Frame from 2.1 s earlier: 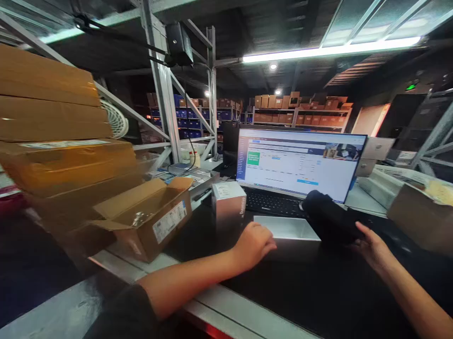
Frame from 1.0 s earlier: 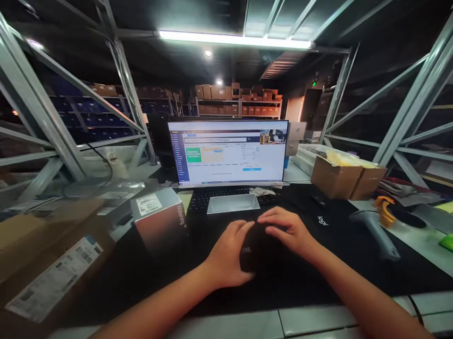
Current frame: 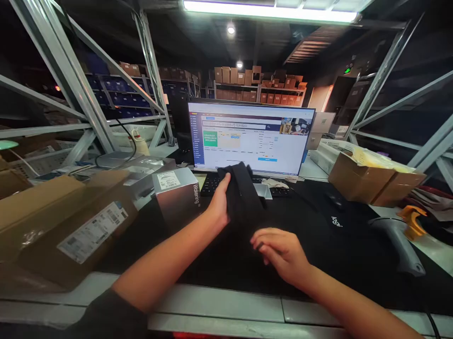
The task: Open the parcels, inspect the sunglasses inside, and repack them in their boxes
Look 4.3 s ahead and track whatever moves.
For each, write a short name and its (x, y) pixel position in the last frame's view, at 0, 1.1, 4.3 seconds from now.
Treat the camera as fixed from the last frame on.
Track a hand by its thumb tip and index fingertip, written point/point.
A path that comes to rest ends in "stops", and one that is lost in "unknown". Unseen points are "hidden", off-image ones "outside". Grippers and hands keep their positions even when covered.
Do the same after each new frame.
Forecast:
black zippered glasses case: (244, 205) (248, 221) (245, 229)
grey drawstring pouch: hidden (249, 213) (303, 216)
right hand: (258, 245)/(253, 254) (253, 228)/(252, 200) (265, 247)/(260, 251)

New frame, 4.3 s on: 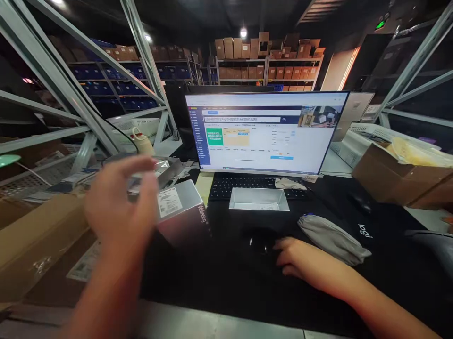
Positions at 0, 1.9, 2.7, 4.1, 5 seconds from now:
black zippered glasses case: (260, 249) hidden hidden hidden (287, 247)
grey drawstring pouch: (333, 239) (288, 211) (273, 214) (276, 212) (272, 190)
left hand: (172, 183)/(174, 169) (265, 230)/(265, 188) (269, 219)/(274, 222) (256, 208)/(261, 195) (249, 182)/(249, 187)
right hand: (285, 273)/(280, 277) (307, 220)/(307, 223) (293, 214)/(294, 216) (289, 217)/(275, 210) (313, 188)/(301, 183)

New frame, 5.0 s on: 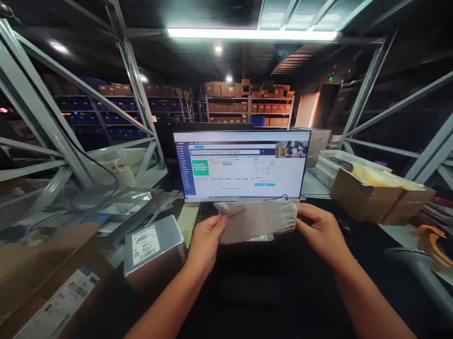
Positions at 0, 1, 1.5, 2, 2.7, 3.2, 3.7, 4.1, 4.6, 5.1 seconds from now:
grey drawstring pouch: (256, 220) (254, 252) stops
clear-framed glasses with tag: hidden (304, 213) (266, 238) (264, 237) (270, 236) (243, 243) (239, 223) (253, 230) (256, 234) (246, 233)
left hand: (231, 216)/(232, 220) (226, 245)/(233, 213) (258, 264)/(263, 239) (260, 268)/(261, 247) (261, 267)/(263, 248) (240, 230)/(232, 232) (213, 234)/(233, 222) (250, 280)/(257, 246) (244, 248)/(245, 216) (236, 241)/(241, 225)
right hand: (290, 218)/(280, 213) (340, 205)/(334, 202) (285, 225)/(282, 222) (280, 220)/(274, 231) (299, 215)/(300, 211) (261, 253)/(250, 253) (277, 230)/(272, 228) (294, 214)/(287, 212) (290, 217)/(281, 218) (282, 211)/(279, 198)

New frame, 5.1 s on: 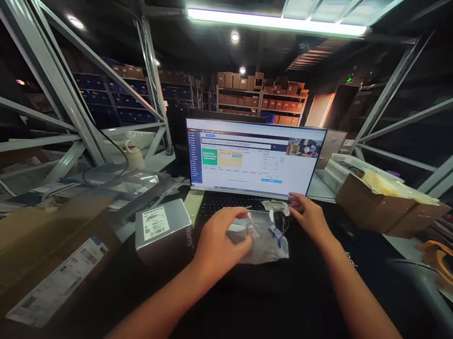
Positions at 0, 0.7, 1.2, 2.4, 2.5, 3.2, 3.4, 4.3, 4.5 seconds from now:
clear-framed glasses with tag: (253, 224) (250, 223) (242, 218) (261, 224) (260, 223) (257, 222) (254, 220) (252, 227) (254, 225)
light grey cleaning cloth: (275, 205) (280, 207) (272, 223) (275, 223) (272, 223) (264, 229) (295, 220) (255, 219) (288, 216)
left hand: (243, 230)/(249, 215) (244, 233)/(249, 219) (238, 223)/(238, 213) (252, 237)/(260, 219) (250, 234)/(257, 217) (245, 235)/(254, 214) (241, 232)/(252, 212) (247, 236)/(258, 215) (245, 233)/(255, 211)
right hand: (287, 208)/(286, 195) (291, 207)/(289, 210) (286, 205)/(283, 216) (286, 212)/(292, 227) (279, 220)/(289, 234) (271, 235)/(287, 241) (299, 219)/(305, 213) (271, 243)/(252, 233) (291, 209)/(290, 199)

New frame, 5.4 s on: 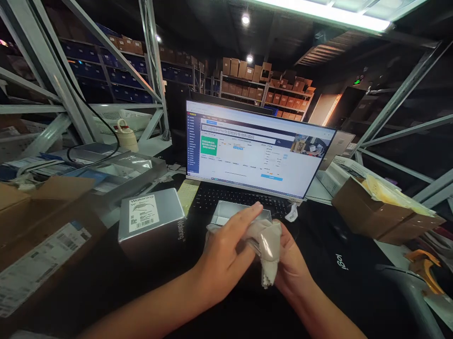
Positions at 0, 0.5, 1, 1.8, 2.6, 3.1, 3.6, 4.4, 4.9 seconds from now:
clear-framed glasses with tag: (262, 237) (268, 241) (262, 240) (264, 244) (261, 239) (255, 230) (253, 233) (253, 234) (262, 232)
light grey cleaning cloth: (268, 248) (278, 241) (285, 242) (294, 253) (277, 254) (313, 220) (271, 249) (276, 255) (264, 250)
left hand: (249, 242)/(262, 208) (254, 252)/(271, 213) (251, 247)/(265, 209) (246, 245)/(265, 210) (244, 243)/(264, 208) (232, 243)/(259, 216) (241, 235)/(253, 220) (237, 229)/(250, 205) (256, 250)/(261, 225)
right hand: (269, 243)/(268, 237) (283, 233)/(283, 229) (287, 241)/(274, 230) (294, 247)/(283, 236) (282, 256)/(274, 243) (317, 215)/(316, 204) (271, 245)/(262, 231) (270, 250)/(290, 257) (260, 260)/(280, 269)

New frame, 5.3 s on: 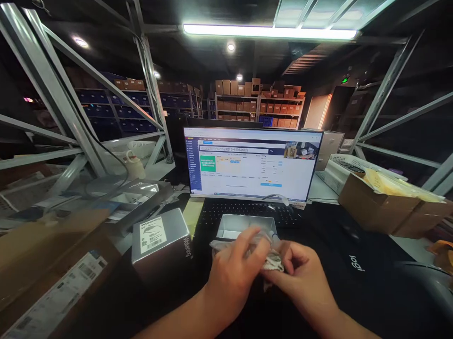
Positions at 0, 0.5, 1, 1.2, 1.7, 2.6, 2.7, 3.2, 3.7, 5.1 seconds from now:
clear-framed glasses with tag: (265, 239) (272, 235) (265, 236) (275, 235) (268, 237) (267, 232) (268, 233) (270, 232) (258, 229) (271, 242)
light grey cleaning cloth: (273, 263) (294, 245) (275, 249) (303, 242) (279, 228) (273, 232) (284, 212) (285, 215) (275, 247) (289, 251)
left hand: (257, 253)/(266, 242) (255, 246)/(266, 240) (256, 248)/(263, 241) (259, 251)/(265, 248) (260, 250)/(263, 245) (262, 254)/(269, 249) (259, 252)/(266, 250) (258, 256)/(264, 252) (263, 251)/(259, 239) (258, 256)/(263, 254)
right hand: (262, 269)/(294, 279) (296, 238)/(311, 243) (276, 254)/(291, 251) (300, 232)/(298, 228) (292, 244)/(282, 245) (281, 254)/(267, 241) (292, 230)/(279, 219) (294, 238)/(281, 225) (283, 230)/(276, 218) (294, 247)/(285, 230)

